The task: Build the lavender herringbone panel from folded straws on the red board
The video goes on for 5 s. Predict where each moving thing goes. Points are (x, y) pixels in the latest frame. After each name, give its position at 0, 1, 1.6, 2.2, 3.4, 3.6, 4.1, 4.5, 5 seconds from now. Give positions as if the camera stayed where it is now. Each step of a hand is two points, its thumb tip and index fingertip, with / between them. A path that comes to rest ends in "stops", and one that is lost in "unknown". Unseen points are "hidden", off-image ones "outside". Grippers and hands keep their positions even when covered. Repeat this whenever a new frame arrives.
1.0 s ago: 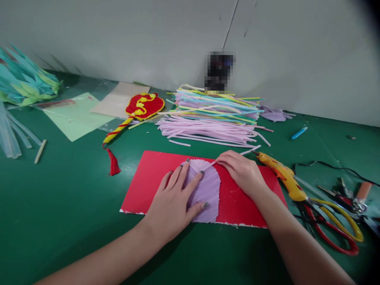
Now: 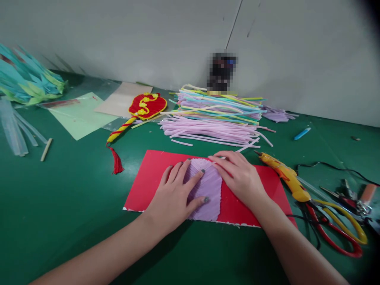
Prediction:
lavender herringbone panel: (203, 189) (203, 189) (203, 189) (199, 191) (209, 198) (209, 200) (209, 202) stops
long lavender pipe-cleaner straw: (229, 156) (225, 156) (226, 156) (231, 155) (247, 154) (259, 158) (261, 160) (262, 158) (268, 164)
left hand: (205, 197)/(203, 172) (189, 183)/(187, 164) (190, 185)/(190, 162) (188, 179)/(183, 162) (196, 164)/(191, 162) (203, 171)/(198, 154) (210, 179)/(205, 166) (207, 174)/(203, 167) (206, 173)/(199, 171)
right hand: (217, 167)/(209, 159) (202, 176)/(194, 169) (203, 177)/(193, 168) (220, 162)/(218, 167) (224, 168)/(226, 164) (227, 171)/(225, 165) (226, 172)/(225, 165) (224, 174)/(223, 165) (215, 179)/(213, 169)

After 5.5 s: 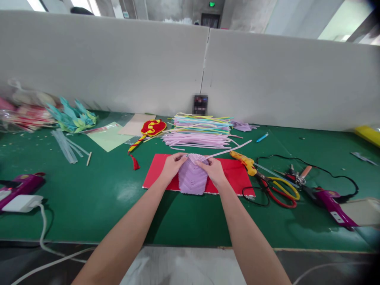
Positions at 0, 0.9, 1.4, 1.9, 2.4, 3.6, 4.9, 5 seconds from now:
long lavender pipe-cleaner straw: (223, 152) (224, 152) (224, 151) (223, 150) (221, 150) (213, 154) stops
yellow hot glue gun: (246, 162) (246, 162) (246, 162) (246, 162) (246, 162) (242, 158) (227, 162) (226, 162)
left hand: (188, 157)/(188, 157) (185, 155)/(186, 157) (187, 156)/(186, 161) (190, 160)/(189, 159) (189, 160)/(188, 157) (192, 164)/(194, 163) (193, 167)/(192, 167) (193, 166)/(193, 166)
right hand: (197, 162)/(197, 160) (196, 164)/(196, 161) (195, 165)/(196, 163) (196, 164)/(196, 161) (201, 159)/(200, 159) (240, 155)/(240, 158) (223, 167)/(232, 162) (223, 167)/(231, 162)

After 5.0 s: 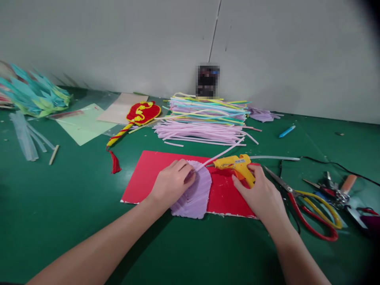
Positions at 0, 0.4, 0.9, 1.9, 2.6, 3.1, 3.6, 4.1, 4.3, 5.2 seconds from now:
long lavender pipe-cleaner straw: (219, 155) (224, 153) (213, 135) (206, 126) (208, 125) (207, 125) (207, 126) (207, 125) (207, 125) (220, 162)
yellow hot glue gun: (237, 165) (263, 158) (255, 160) (226, 167) (226, 166) (226, 166) (232, 165) (236, 164) (237, 163) (265, 162)
left hand: (193, 173)/(192, 172) (213, 161)/(209, 158) (207, 154)/(204, 155) (204, 153)/(202, 152) (204, 154)/(202, 153) (204, 154)/(201, 152) (204, 153)/(202, 152) (204, 154)/(202, 152) (204, 155)/(201, 153) (192, 170)/(195, 168)
right hand: (236, 177)/(247, 169) (256, 169)/(269, 166) (250, 172)/(263, 166) (226, 181)/(233, 172) (229, 180)/(234, 173) (231, 180)/(234, 174) (234, 179)/(238, 172) (238, 179)/(242, 170) (240, 179)/(243, 171) (256, 165)/(257, 160)

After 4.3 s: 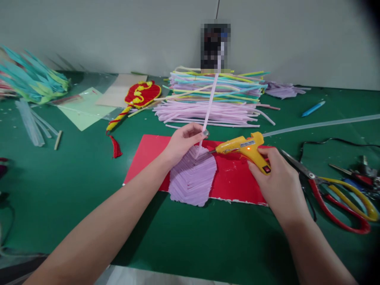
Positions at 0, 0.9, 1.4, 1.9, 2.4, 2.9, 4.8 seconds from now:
long lavender pipe-cleaner straw: (211, 98) (227, 143) (224, 139) (225, 139) (225, 138) (226, 139) (234, 150)
yellow hot glue gun: (247, 146) (282, 145) (292, 150) stops
left hand: (208, 135)/(205, 133) (195, 153)/(198, 151) (193, 160)/(196, 156) (191, 158)/(194, 154) stops
right hand: (250, 163)/(255, 154) (272, 146)/(273, 140) (210, 148)/(208, 149) (210, 149)/(208, 150) (210, 150)/(208, 150) (207, 154)/(208, 151) (204, 155)/(212, 155)

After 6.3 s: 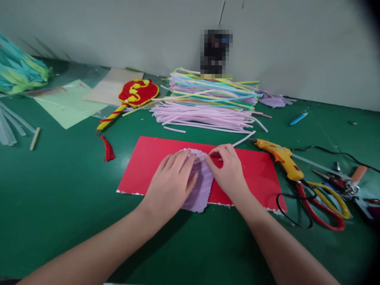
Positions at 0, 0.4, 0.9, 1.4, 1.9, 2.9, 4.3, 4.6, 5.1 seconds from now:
long lavender pipe-cleaner straw: (229, 147) (227, 147) (227, 146) (227, 146) (227, 145) (229, 149) (252, 141) stops
left hand: (194, 174)/(196, 158) (200, 184)/(198, 164) (200, 184)/(198, 165) (200, 184)/(198, 165) (196, 180)/(198, 163) (182, 165)/(181, 157) (195, 164)/(193, 158) stops
right hand: (209, 156)/(209, 157) (208, 156)/(209, 156) (208, 156)/(208, 156) (207, 157)/(208, 156) (209, 155)/(210, 154) (215, 150)/(214, 163) (217, 158)/(214, 156) (209, 162)/(206, 160) (207, 165)/(204, 156)

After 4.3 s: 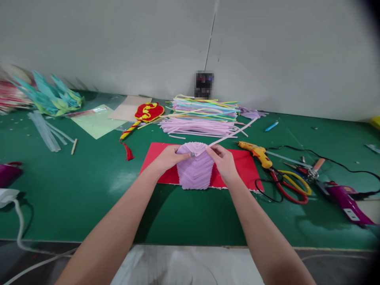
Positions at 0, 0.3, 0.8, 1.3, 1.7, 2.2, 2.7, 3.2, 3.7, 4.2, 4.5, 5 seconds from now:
lavender herringbone panel: (195, 166) (195, 166) (196, 166) (195, 167) (195, 168) (195, 168) (194, 168) (192, 172) (188, 182) (188, 184) (189, 181) (194, 175)
long lavender pipe-cleaner straw: (227, 137) (226, 138) (228, 138) (230, 139) (233, 139) (235, 140) (226, 141) (226, 141) (224, 139) (218, 142) (222, 138) (222, 137)
left hand: (193, 155)/(192, 154) (194, 154)/(193, 152) (194, 155)/(193, 153) (194, 155)/(193, 152) (194, 156)/(193, 153) (193, 156)/(192, 153) (195, 154)/(193, 153) (195, 156)/(192, 156) (195, 162)/(195, 161) (194, 163)/(195, 163) stops
right hand: (207, 149)/(206, 150) (202, 153)/(201, 154) (201, 154)/(199, 151) (200, 155)/(199, 154) (200, 156)/(201, 157) (200, 156)/(201, 158) (205, 150)/(204, 151) (208, 147)/(207, 148) (201, 154)/(200, 156) (201, 154)/(200, 158) (199, 156)/(198, 158) (204, 152)/(204, 153)

